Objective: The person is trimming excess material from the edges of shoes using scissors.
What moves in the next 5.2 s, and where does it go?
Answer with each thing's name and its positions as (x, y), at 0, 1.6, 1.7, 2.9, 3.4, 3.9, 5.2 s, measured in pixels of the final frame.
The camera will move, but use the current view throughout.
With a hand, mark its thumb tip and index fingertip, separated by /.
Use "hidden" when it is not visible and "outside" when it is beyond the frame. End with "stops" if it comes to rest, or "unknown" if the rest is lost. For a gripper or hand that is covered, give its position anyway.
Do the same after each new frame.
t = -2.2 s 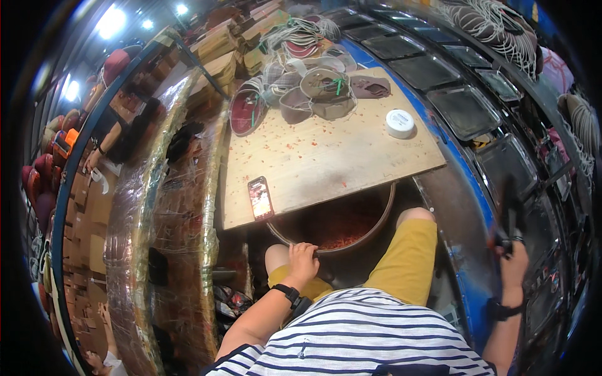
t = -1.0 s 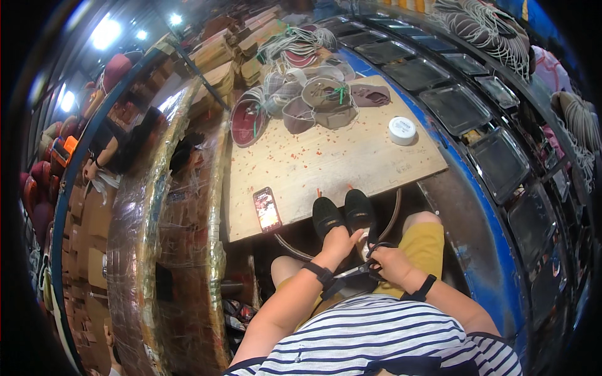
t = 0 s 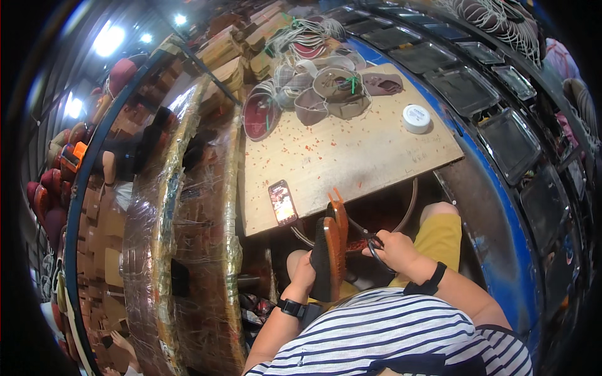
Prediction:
black-handled scissors: (370, 240) (374, 267) (375, 266) (411, 241) (428, 217) stops
pair of black shoes with orange soles: (330, 251) (323, 239) (322, 239) (199, 313) hidden hidden hidden
small orange sole trimming: hidden (346, 193) (346, 193) (346, 193) (346, 193) hidden (342, 234)
left hand: (323, 255)/(330, 253) (317, 241)/(326, 239) (317, 241)/(326, 240) (205, 317)/(199, 321) (204, 286)/(201, 282) (362, 208)/(358, 188) (347, 239)/(343, 235)
right hand: (364, 252)/(380, 244) (377, 283)/(392, 270) (377, 283)/(392, 269) (406, 252)/(419, 245) (428, 227)/(436, 218) (434, 224)/(437, 215) (436, 224)/(440, 213)

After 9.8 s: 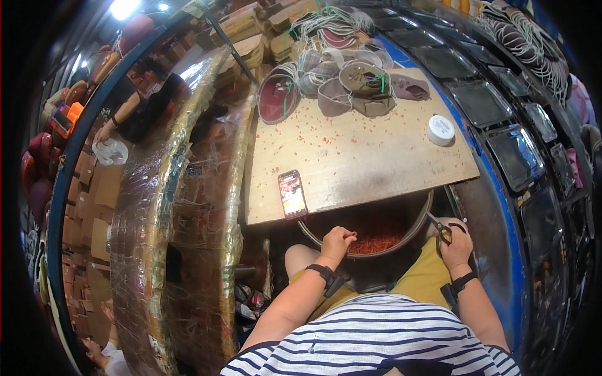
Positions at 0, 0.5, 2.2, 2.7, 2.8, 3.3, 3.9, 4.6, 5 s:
black-handled scissors: (441, 229) (442, 230) (442, 230) (442, 230) (442, 230) (442, 231) (441, 230) (460, 223) (504, 251)
left hand: (355, 238)/(348, 235) (353, 237)/(349, 233) (352, 234)/(350, 232) (351, 234)/(349, 232) (350, 234)/(349, 232) (350, 233)/(348, 233) (351, 233)/(347, 232) (347, 232)/(341, 233) (344, 232)/(338, 234)
right hand: (444, 237)/(451, 228) (444, 237)/(450, 229) (444, 238)/(450, 229) (444, 238)/(450, 229) (444, 237)/(450, 229) (444, 238)/(450, 230) (444, 237)/(450, 229) (454, 227)/(458, 225) (504, 260)/(509, 252)

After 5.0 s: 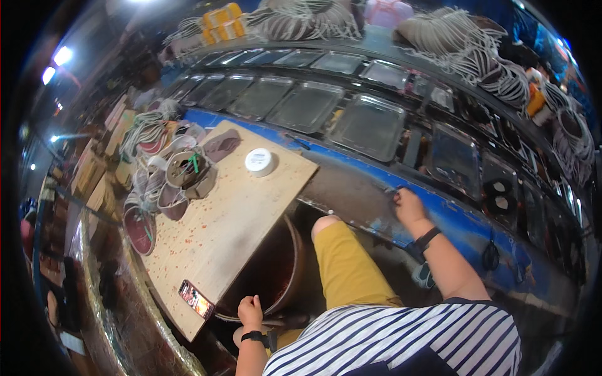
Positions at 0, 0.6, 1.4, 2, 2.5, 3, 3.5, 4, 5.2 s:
black-handled scissors: (392, 196) (379, 203) (356, 213) (283, 306) (290, 270) (275, 297) (284, 292) (286, 289) (300, 311)
pair of black shoes with orange soles: (499, 198) (494, 187) (323, 187) (244, 284) (251, 291) (255, 322) (263, 326) (264, 326) (238, 318)
left hand: (256, 297)/(254, 300) (257, 301)/(254, 305) (268, 300)/(268, 303) (254, 301)/(255, 303) (251, 300)/(256, 301) (255, 325)/(257, 319) (260, 331)/(265, 326) (261, 330)/(266, 325) (239, 321)/(243, 316)
right hand: (400, 202)/(398, 193) (485, 191)/(491, 189) (365, 208)/(369, 201) (292, 302)/(285, 296) (294, 286)/(296, 268) (278, 311)/(287, 295) (286, 302)/(299, 290) (286, 301)/(298, 288) (306, 322)/(311, 305)

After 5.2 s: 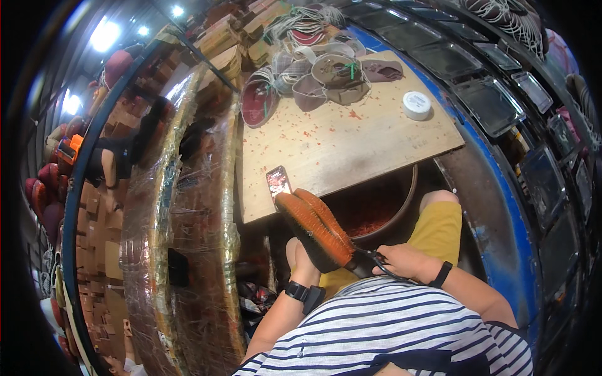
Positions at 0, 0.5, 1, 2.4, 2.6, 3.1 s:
black-handled scissors: (374, 258) (392, 238) (431, 211) (435, 188) stops
pair of black shoes with orange soles: (315, 229) (333, 209) (306, 218) hidden hidden hidden
left hand: (310, 231)/(317, 229) (338, 229)/(332, 217) (329, 253)/(313, 253) (305, 164)/(290, 151) (313, 149)/(294, 134) (364, 125)/(360, 110)
right hand: (372, 272)/(386, 260) (390, 253)/(405, 244) (423, 218)/(433, 215) (440, 197)/(445, 185) (440, 196)/(445, 184) (437, 194)/(440, 183)

